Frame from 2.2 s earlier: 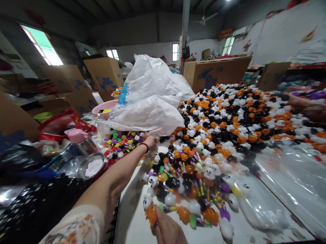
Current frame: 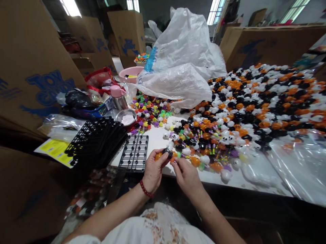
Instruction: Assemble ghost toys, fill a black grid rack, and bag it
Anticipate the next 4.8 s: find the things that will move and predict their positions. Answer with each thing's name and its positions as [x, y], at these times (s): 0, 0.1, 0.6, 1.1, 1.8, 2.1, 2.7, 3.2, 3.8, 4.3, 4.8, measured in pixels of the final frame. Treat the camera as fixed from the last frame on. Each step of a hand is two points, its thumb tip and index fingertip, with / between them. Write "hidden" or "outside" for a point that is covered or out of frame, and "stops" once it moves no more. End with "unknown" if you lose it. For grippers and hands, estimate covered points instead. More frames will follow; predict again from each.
black toy head: [169, 154] [167, 152] [168, 155] [168, 158] [170, 158] [170, 159] [170, 156] [169, 159] [172, 160] [173, 161] [173, 165]
orange pumpkin head: [158, 157] [158, 155] [159, 158] [159, 160] [159, 158] [160, 158] [160, 162] [161, 166] [163, 167] stops
toy stick with orange collar: [174, 159] [173, 157] [175, 156] [175, 160] [176, 162] [175, 163] [176, 159] [176, 163] [180, 162] [180, 162] [180, 167]
left hand: [168, 154]/[164, 151] [167, 152]/[163, 150] [168, 153]/[164, 151] [170, 157]/[166, 154] [169, 156]/[168, 152] [170, 158]/[169, 155] [169, 155]/[166, 155] [169, 156]/[168, 155] [170, 158]/[170, 156] [170, 159]/[171, 156] [173, 162]/[173, 161]
right hand: [174, 162]/[171, 161] [174, 162]/[171, 160] [177, 159]/[175, 156] [175, 161]/[173, 162] [176, 163]/[172, 163] [176, 167]/[172, 167] [175, 161]/[174, 159] [178, 163]/[174, 160] [181, 163]/[179, 157] [180, 166]/[178, 156] [180, 169]/[174, 160]

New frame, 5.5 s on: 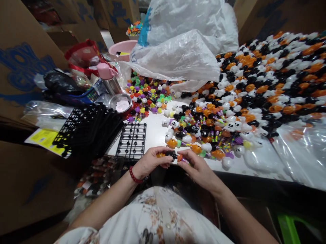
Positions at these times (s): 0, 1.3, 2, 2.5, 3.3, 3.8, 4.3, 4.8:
black toy head: [173, 156] [175, 162] [170, 162] [165, 150] [149, 127] stops
orange pumpkin head: [161, 156] [163, 161] [158, 160] [153, 152] [146, 143] [146, 151] [150, 155] [154, 156]
toy stick with orange collar: [180, 157] [182, 163] [175, 163] [175, 154] [158, 145] [161, 149] [162, 155] [165, 155]
left hand: [173, 159]/[174, 151] [176, 164]/[175, 159] [169, 164]/[170, 159] [164, 150]/[164, 146] [144, 137]/[145, 138] [156, 150]/[157, 148] [161, 155]/[163, 155] [161, 157]/[163, 155]
right hand: [179, 161]/[177, 155] [182, 165]/[177, 164] [175, 166]/[169, 158] [175, 157]/[171, 147] [156, 148]/[155, 143] [160, 153]/[160, 142] [164, 158]/[158, 148] [164, 161]/[161, 146]

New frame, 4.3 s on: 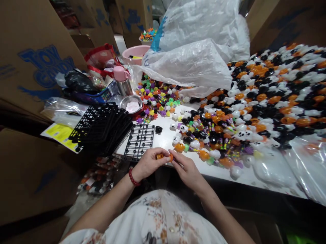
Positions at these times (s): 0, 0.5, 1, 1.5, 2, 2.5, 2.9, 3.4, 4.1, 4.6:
black toy head: [158, 129] [158, 129] [158, 129] [158, 129] [158, 129] [158, 129] [158, 129] [158, 129] [158, 127] [172, 154]
orange pumpkin head: [160, 157] [163, 158] [164, 164] [163, 157] [167, 165] [167, 167] [166, 168] [167, 164] hidden hidden
toy stick with orange collar: [171, 157] [175, 158] [174, 164] [176, 161] [174, 163] [172, 167] [170, 166] [172, 164] hidden hidden
left hand: [171, 158]/[172, 158] [171, 160]/[172, 158] [169, 166]/[173, 166] [172, 160]/[171, 158] [169, 153]/[170, 159] [169, 152]/[169, 158] [170, 153]/[169, 157] [168, 148]/[168, 159] [163, 129]/[162, 126] [177, 163]/[176, 153]
right hand: [173, 161]/[167, 150] [174, 163]/[171, 148] [172, 168]/[168, 155] [176, 163]/[174, 159] [175, 165]/[172, 159] [174, 169]/[170, 164] [171, 166]/[167, 161] [173, 165]/[170, 163] [198, 142]/[195, 135] [180, 159]/[176, 151]

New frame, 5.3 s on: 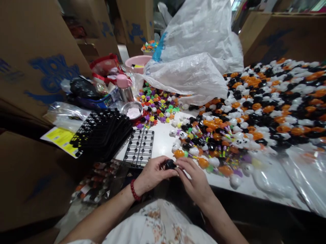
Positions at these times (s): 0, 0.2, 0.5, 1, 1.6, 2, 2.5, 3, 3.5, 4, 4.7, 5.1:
black toy head: [170, 165] [163, 168] [136, 155] hidden hidden hidden hidden hidden hidden hidden hidden hidden
toy stick with purple collar: hidden hidden hidden hidden hidden [168, 137] [174, 155] [170, 158] [167, 160] [174, 154] [179, 153] [180, 158]
white ghost head: hidden hidden hidden hidden hidden hidden hidden hidden hidden hidden [172, 148] [175, 154]
left hand: [179, 173]/[176, 167] [174, 171]/[172, 166] [144, 160]/[142, 146] [26, 135]/outside [165, 124]/[167, 118] [173, 136]/[173, 137] [166, 143]/[166, 142] [174, 121]/[178, 119] [187, 109]/[190, 106] [190, 109]/[188, 107] [172, 141]/[171, 147] [175, 148]/[172, 154]
right hand: [181, 170]/[175, 165] [177, 176]/[172, 172] unknown

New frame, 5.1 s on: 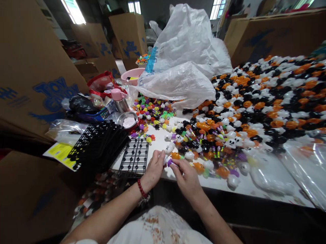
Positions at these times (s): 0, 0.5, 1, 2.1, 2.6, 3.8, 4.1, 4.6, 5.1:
black grid rack: [134, 157] [134, 157] [134, 157] [134, 157] [134, 157] [134, 157] [134, 157] [137, 156] [148, 163]
toy stick with purple collar: [170, 162] [164, 156] [163, 167] [161, 182] [162, 182] [161, 163] [167, 161] hidden hidden
white ghost head: [166, 159] [162, 156] [155, 170] [156, 189] [157, 187] [155, 163] [160, 160] [158, 163] hidden
pumpkin toy with green collar: [177, 157] [177, 157] [177, 157] [177, 157] [177, 157] [177, 157] [179, 157] [167, 161] [167, 140]
left hand: [165, 152]/[164, 159] [159, 148]/[161, 156] [153, 142]/[151, 133] [158, 158]/[158, 157] [158, 191]/[160, 184] [153, 163]/[153, 162] [158, 164]/[160, 161] [136, 172]/[134, 160] [148, 185]/[149, 170]
right hand: [173, 165]/[169, 163] [167, 158]/[163, 157] [166, 155]/[165, 151] [155, 162]/[160, 167] [158, 161]/[162, 167] [175, 164]/[170, 159] [185, 160]/[184, 159] [172, 168]/[170, 162] [166, 148]/[167, 145]

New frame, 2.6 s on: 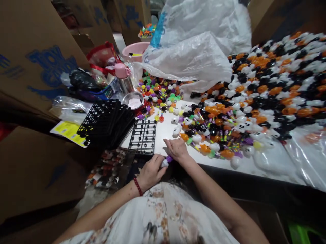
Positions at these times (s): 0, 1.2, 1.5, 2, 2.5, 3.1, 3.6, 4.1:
black grid rack: [143, 136] [143, 136] [143, 136] [144, 135] [155, 143] [148, 143] [159, 139] [161, 138]
toy stick with purple collar: [169, 159] [169, 143] [174, 141] hidden hidden hidden hidden hidden
white ghost head: [165, 163] [162, 143] [168, 140] [166, 142] hidden hidden hidden hidden
pumpkin toy with green collar: [186, 138] [186, 138] [185, 139] [175, 141] [174, 122] [191, 126] [171, 132] [154, 134]
left hand: [165, 166]/[167, 161] [161, 142]/[161, 141] [166, 144]/[168, 141] [144, 150]/[141, 140] [156, 162]/[157, 149] [133, 144]/[131, 144] [148, 144]/[148, 140] [149, 149]/[151, 142]
right hand: [165, 141]/[168, 147] [182, 144]/[177, 139] [191, 141]/[191, 140] [180, 148]/[178, 142] [174, 129]/[174, 126] [184, 134]/[181, 135] [167, 141]/[166, 142] [155, 142]/[160, 144]

